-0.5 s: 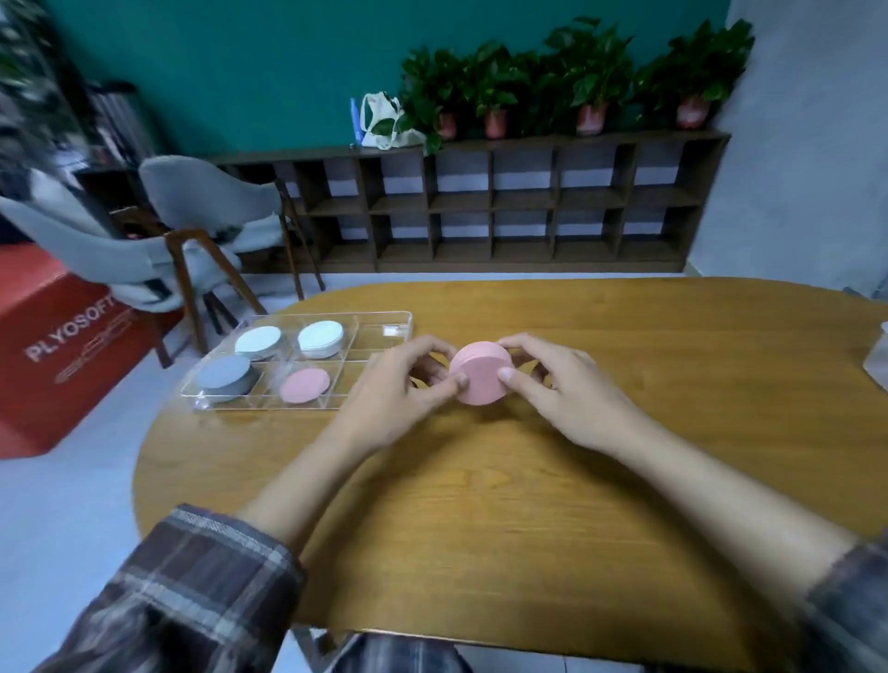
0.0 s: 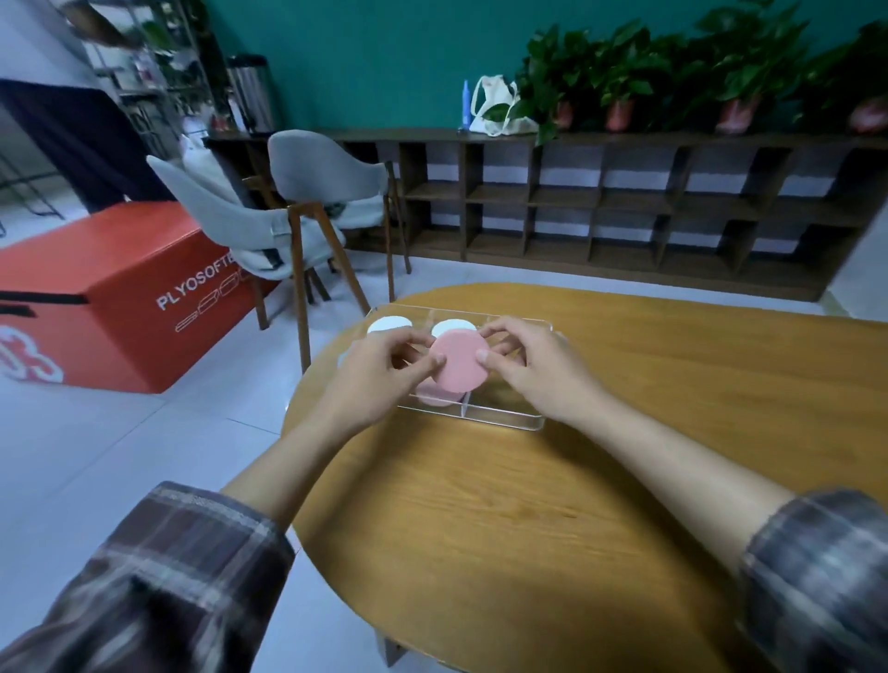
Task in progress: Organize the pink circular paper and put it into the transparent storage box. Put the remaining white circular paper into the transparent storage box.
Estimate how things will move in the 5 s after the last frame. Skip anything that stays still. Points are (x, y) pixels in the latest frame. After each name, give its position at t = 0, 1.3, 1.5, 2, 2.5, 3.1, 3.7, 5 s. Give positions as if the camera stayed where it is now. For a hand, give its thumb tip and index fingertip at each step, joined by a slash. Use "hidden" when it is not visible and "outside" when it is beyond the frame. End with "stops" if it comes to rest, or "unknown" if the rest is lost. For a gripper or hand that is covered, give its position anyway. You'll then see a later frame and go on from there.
stack of pink paper circles: (459, 359) (437, 377) stops
white paper circle: hidden hidden hidden outside outside outside outside (647, 403)
left hand: (442, 356)/(440, 351) (533, 383)/(522, 336) (659, 407)/(634, 341) outside outside outside outside (646, 374)/(658, 367)
right hand: (479, 357)/(477, 341) (561, 369)/(557, 338) (696, 383)/(688, 344) outside outside outside outside (737, 366)/(732, 366)

